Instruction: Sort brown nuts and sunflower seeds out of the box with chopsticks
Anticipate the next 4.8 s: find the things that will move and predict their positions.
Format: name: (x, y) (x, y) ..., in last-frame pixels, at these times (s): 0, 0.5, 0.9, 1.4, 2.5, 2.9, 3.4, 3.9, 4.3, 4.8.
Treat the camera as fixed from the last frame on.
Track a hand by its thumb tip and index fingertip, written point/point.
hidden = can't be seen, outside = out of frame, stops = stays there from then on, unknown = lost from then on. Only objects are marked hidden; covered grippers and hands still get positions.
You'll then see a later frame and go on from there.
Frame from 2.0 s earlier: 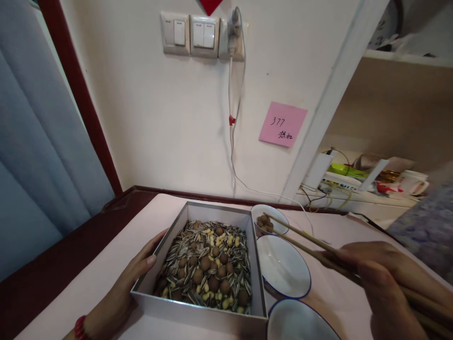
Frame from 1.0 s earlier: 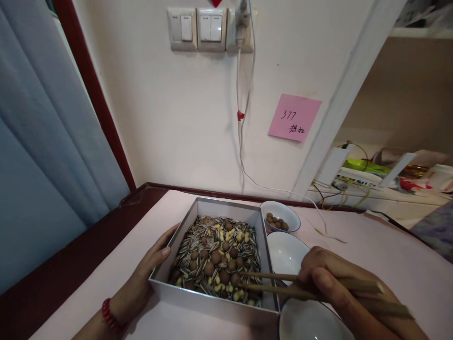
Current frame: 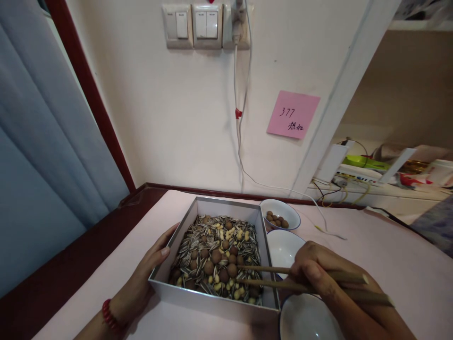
pair of wooden chopsticks: (310, 280) (302, 281) (303, 280) (365, 267) (300, 268) (297, 265) (299, 265) (372, 249) (362, 254) (302, 272)
round brown nut: (232, 271) (234, 276) (235, 275) (259, 233) hidden hidden hidden hidden hidden hidden
round brown nut: (240, 260) (240, 260) (240, 260) (240, 260) (240, 260) (240, 260) (240, 258) (271, 209) hidden hidden
right hand: (301, 257)/(308, 292) (295, 260)/(299, 294) (291, 257)/(298, 291) (373, 250)/(348, 257) (296, 248)/(308, 281) (291, 247)/(301, 279) (294, 248)/(298, 276) (379, 230)/(354, 240) (368, 242)/(340, 244) (297, 254)/(299, 287)

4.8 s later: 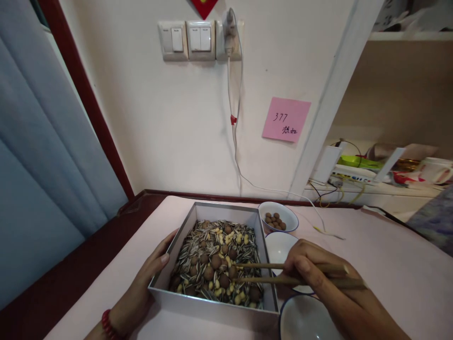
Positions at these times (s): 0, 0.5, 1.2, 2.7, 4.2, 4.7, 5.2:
pair of wooden chopsticks: (297, 274) (290, 272) (326, 262) (284, 261) (342, 261) (292, 275) (313, 279)
round brown nut: (233, 272) (233, 272) (243, 239) hidden hidden hidden hidden
right hand: (292, 256)/(296, 288) (287, 254)/(292, 284) (329, 245)/(314, 263) (281, 248)/(284, 272) (352, 250)/(326, 254) (289, 264)/(288, 292) (305, 268)/(299, 291)

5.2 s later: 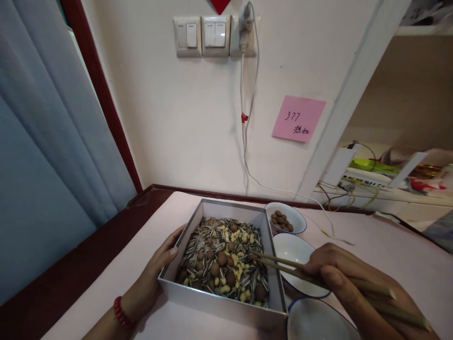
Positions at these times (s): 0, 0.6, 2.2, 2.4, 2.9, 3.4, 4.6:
pair of wooden chopsticks: (327, 281) (297, 272) outside (411, 333) (332, 288) (309, 269) (376, 282)
right hand: (318, 269)/(311, 293) (290, 260)/(299, 289) outside (431, 331)/(385, 325) (314, 269)/(322, 305) (293, 247)/(310, 283) (363, 261)/(348, 287)

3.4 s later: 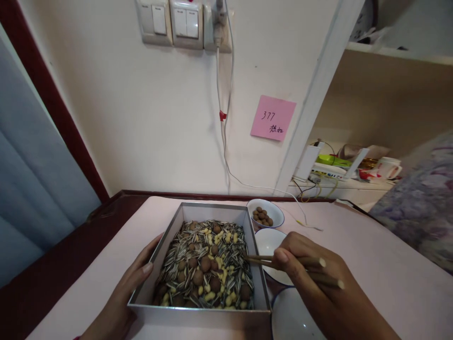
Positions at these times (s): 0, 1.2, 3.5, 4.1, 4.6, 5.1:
pair of wooden chopsticks: (290, 266) (347, 271) (284, 272) (311, 266) (405, 250) (307, 270)
striped sunflower seed: hidden (245, 242) (311, 247) stops
striped sunflower seed: hidden hidden hidden (229, 252) (304, 244) (304, 244)
right hand: (275, 247)/(292, 280) (335, 253)/(325, 279) (273, 258)/(283, 290) (308, 246)/(297, 272) (388, 228)/(375, 246) (300, 257)/(304, 288)

